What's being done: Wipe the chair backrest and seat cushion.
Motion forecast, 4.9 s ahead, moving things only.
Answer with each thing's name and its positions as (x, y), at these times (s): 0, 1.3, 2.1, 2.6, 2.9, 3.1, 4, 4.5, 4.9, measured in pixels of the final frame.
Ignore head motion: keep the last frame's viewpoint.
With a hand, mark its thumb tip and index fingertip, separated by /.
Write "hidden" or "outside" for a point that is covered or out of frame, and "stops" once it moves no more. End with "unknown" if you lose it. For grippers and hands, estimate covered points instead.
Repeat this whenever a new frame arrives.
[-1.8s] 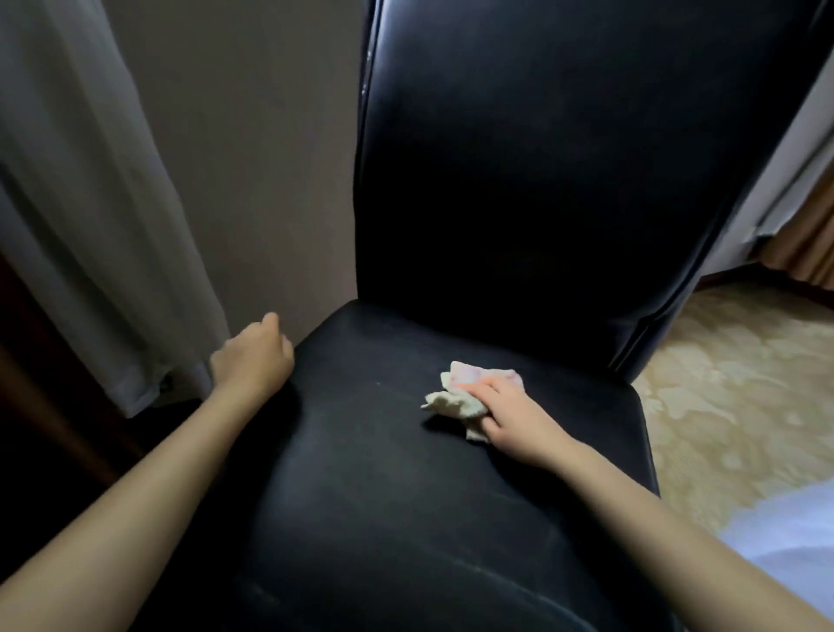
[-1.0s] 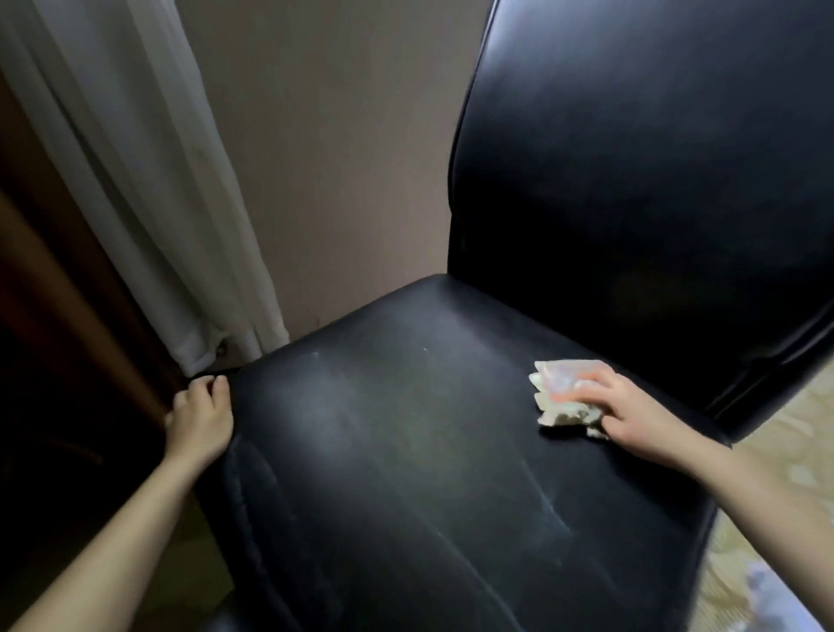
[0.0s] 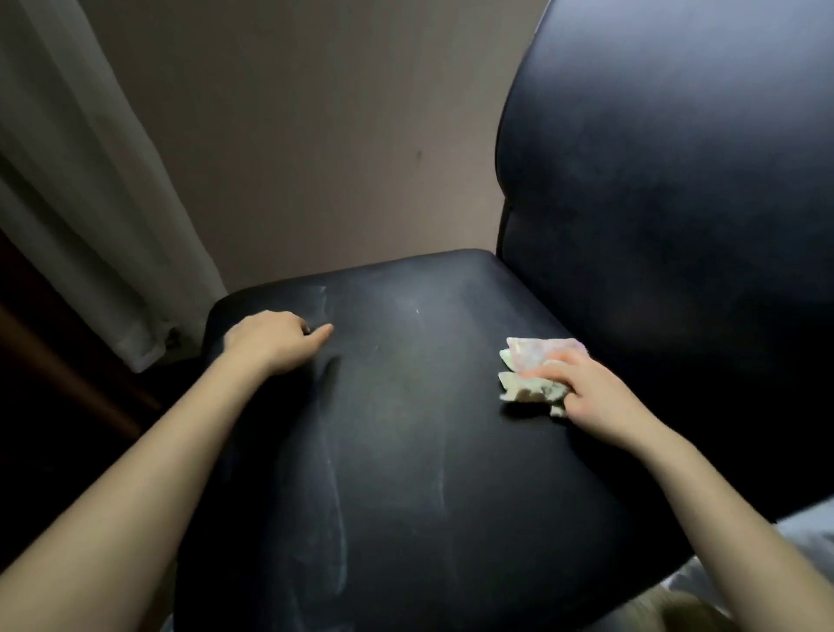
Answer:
small pale cleaning cloth: (537, 373) (413, 392) (391, 274) (419, 469) (396, 343) (380, 293) (341, 404) (329, 268) (334, 313)
black leather swivel chair: (534, 326) (536, 341) (519, 336) (548, 359) (551, 366) (545, 353) (536, 351) (506, 323) (516, 342)
left hand: (331, 323)/(310, 335) (340, 329)/(310, 349) (324, 329)/(313, 331) (326, 318)/(323, 320) (322, 333)/(316, 314) (307, 326)/(308, 332) (298, 334)/(314, 331) (297, 338)/(319, 327) (288, 339)/(315, 330)
right hand: (557, 398)/(516, 378) (440, 416)/(406, 412) (415, 281)/(388, 272) (463, 505)/(404, 478) (411, 365)/(385, 347) (388, 313)/(371, 290) (362, 422)/(328, 415) (343, 273)/(326, 258) (345, 334)/(324, 315)

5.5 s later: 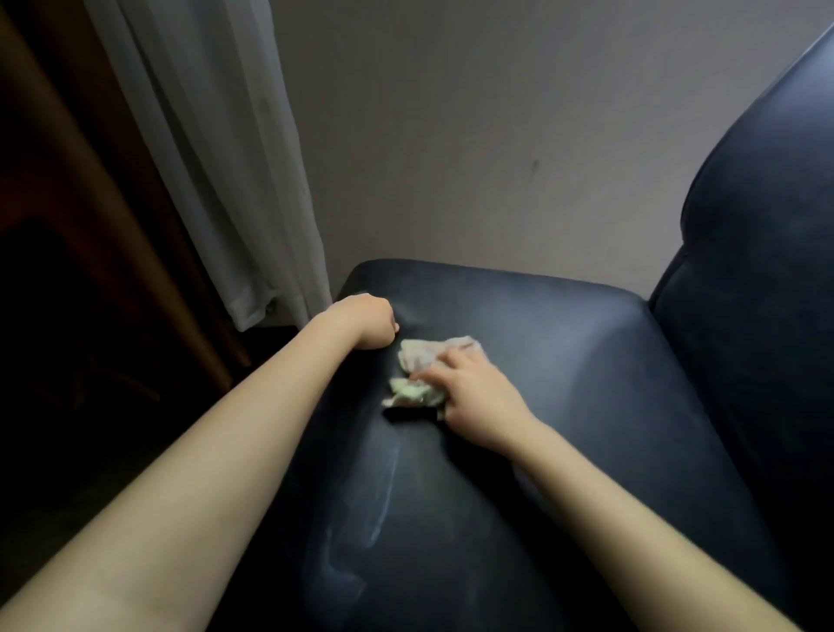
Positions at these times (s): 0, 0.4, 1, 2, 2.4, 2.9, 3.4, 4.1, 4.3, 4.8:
small pale cleaning cloth: (425, 371) (417, 276) (432, 344) (623, 376) (605, 345) (577, 554) (507, 436) (402, 492) (400, 363) outside
black leather swivel chair: (639, 397) (619, 370) (624, 390) (604, 428) (604, 416) (621, 395) (634, 404) (628, 416) (621, 410) (595, 422)
left hand: (392, 323)/(387, 329) (389, 323)/(394, 325) (385, 330)/(385, 337) (364, 337)/(384, 339) (361, 335)/(378, 326) (331, 343)/(357, 329) (351, 336)/(349, 324) (345, 349)/(368, 318) (317, 357)/(321, 316) (290, 377)/(302, 401)
right hand: (435, 396)/(409, 373) (435, 287)/(417, 271) (446, 373)/(423, 346) (630, 406)/(621, 367) (616, 372)/(598, 337) (645, 597)/(563, 571) (538, 469)/(492, 443) (434, 538)/(393, 502) (404, 388)/(387, 353) outside

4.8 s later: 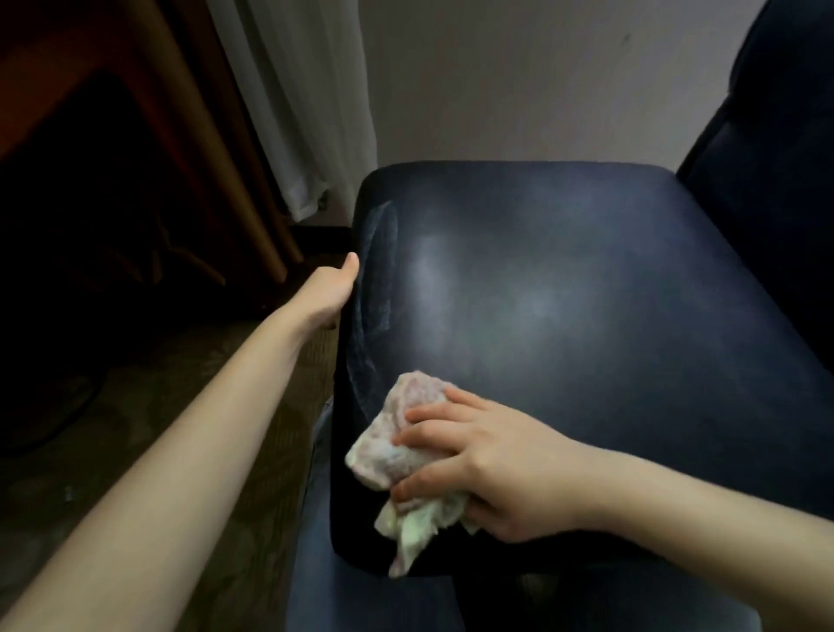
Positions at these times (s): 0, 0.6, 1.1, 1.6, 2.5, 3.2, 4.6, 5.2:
small pale cleaning cloth: (404, 463) (361, 289) (354, 245) (305, 433) (340, 339) (369, 337) (569, 262) (813, 378)
black leather swivel chair: (658, 313) (629, 297) (589, 258) (583, 301) (576, 280) (610, 288) (659, 271) (650, 257)
left hand: (354, 250)/(362, 279) (313, 278)/(360, 293) (295, 280)/(360, 300) (311, 276)/(362, 295) (329, 242)/(369, 261) (327, 237)/(368, 264) (276, 264)/(277, 276) (428, 210)/(366, 215)
right hand: (462, 504)/(404, 485) (376, 314)/(359, 302) (361, 261)/(347, 243) (329, 465)/(320, 450) (361, 352)/(323, 335) (393, 363)/(367, 350) (567, 279)/(553, 273) (804, 381)/(812, 387)

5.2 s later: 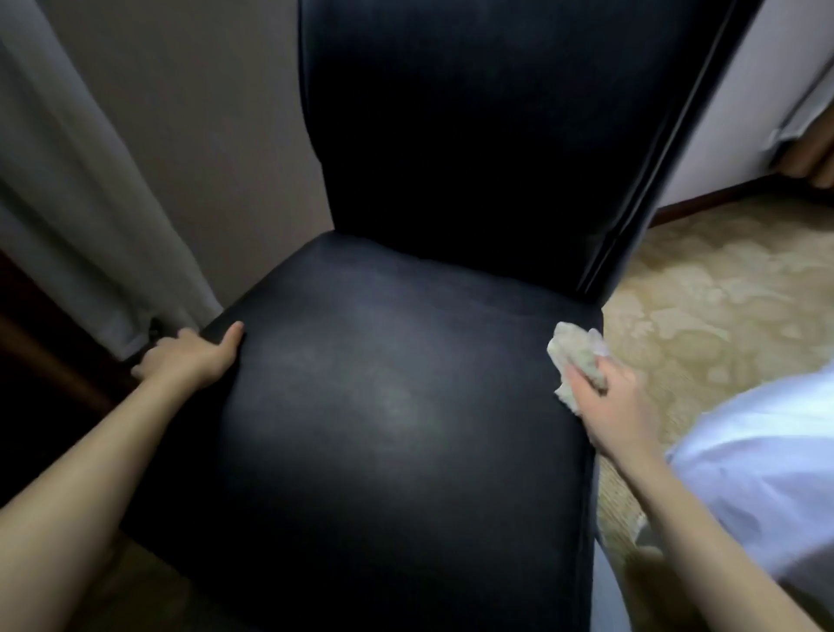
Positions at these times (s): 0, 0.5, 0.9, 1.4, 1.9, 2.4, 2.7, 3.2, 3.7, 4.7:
small pale cleaning cloth: (576, 361) (534, 264) (518, 288) (650, 435) (645, 378) (647, 355) (596, 496) (588, 336) (545, 405) (450, 492)
black leather swivel chair: (450, 300) (414, 286) (370, 295) (376, 291) (381, 322) (376, 320) (372, 320) (355, 346) (346, 343) (305, 320)
left hand: (237, 318)/(181, 338) (369, 347)/(357, 301) (427, 368)/(415, 314) (443, 369)/(440, 304) (479, 450)/(526, 365) (524, 411)/(532, 326) (536, 392)/(523, 308) (518, 391)/(515, 333) (507, 379)/(514, 340) (377, 369)/(386, 327)
right hand: (567, 366)/(582, 366) (536, 276)/(546, 256) (530, 302)/(516, 283) (639, 462)/(648, 420) (643, 395)/(650, 363) (645, 356)/(645, 354) (582, 519)/(587, 473) (585, 351)/(583, 353) (551, 438)/(537, 404) (477, 622)/(437, 493)

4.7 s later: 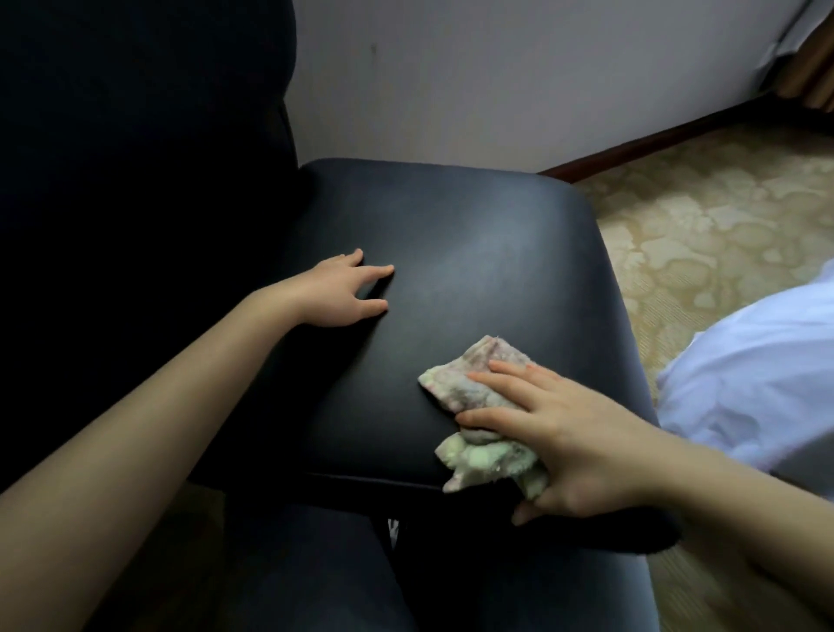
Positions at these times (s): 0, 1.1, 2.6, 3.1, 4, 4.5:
small pale cleaning cloth: (480, 414) (339, 472) (570, 289) (528, 258) (616, 277) (618, 321)
black leather swivel chair: (306, 254) (319, 273) (311, 310) (320, 223) (328, 202) (444, 199)
left hand: (389, 302)/(393, 260) (380, 307)/(374, 273) (434, 261)/(413, 243) (428, 261)/(422, 241) (438, 241)/(434, 222) (489, 253)/(486, 230)
right hand: (518, 528)/(466, 417) (342, 556)/(337, 551) (563, 302)/(564, 280) (519, 274)/(516, 255) (612, 247)/(621, 250) (635, 277)/(605, 299)

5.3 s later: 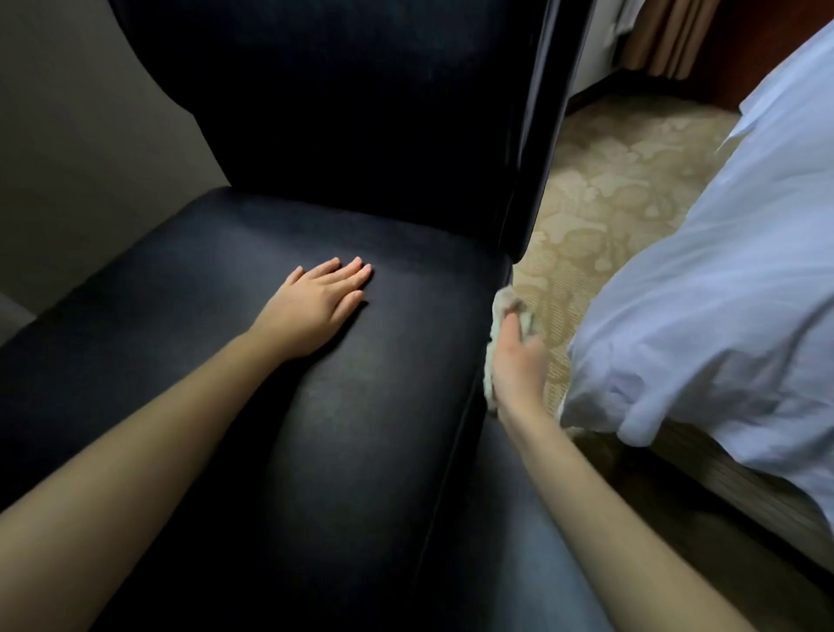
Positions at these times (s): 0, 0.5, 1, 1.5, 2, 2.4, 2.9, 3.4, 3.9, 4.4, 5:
small pale cleaning cloth: (503, 339) (392, 459) (382, 325) (384, 77) (445, 215) outside (367, 138) (360, 126) outside (613, 25) (352, 238)
black leather swivel chair: (345, 248) (341, 247) (337, 250) (342, 223) (346, 221) (345, 217) (338, 211) (333, 220) (332, 212) (352, 215) (428, 175)
left hand: (358, 290)/(369, 261) (356, 288)/(368, 261) (344, 284)/(352, 265) (317, 271)/(320, 262) (296, 264)/(290, 247) (295, 262)/(290, 242) (290, 267)/(288, 242) (288, 271)/(285, 243) (286, 274)/(285, 248) (295, 273)/(298, 252) (311, 286)/(319, 270)
right hand: (512, 310)/(500, 322) (389, 491)/(380, 439) (380, 342)/(377, 311) (407, 87)/(378, 65) (464, 254)/(457, 236) outside (348, 158)/(352, 167) (335, 165)/(342, 163) outside outside (343, 308)/(334, 297)

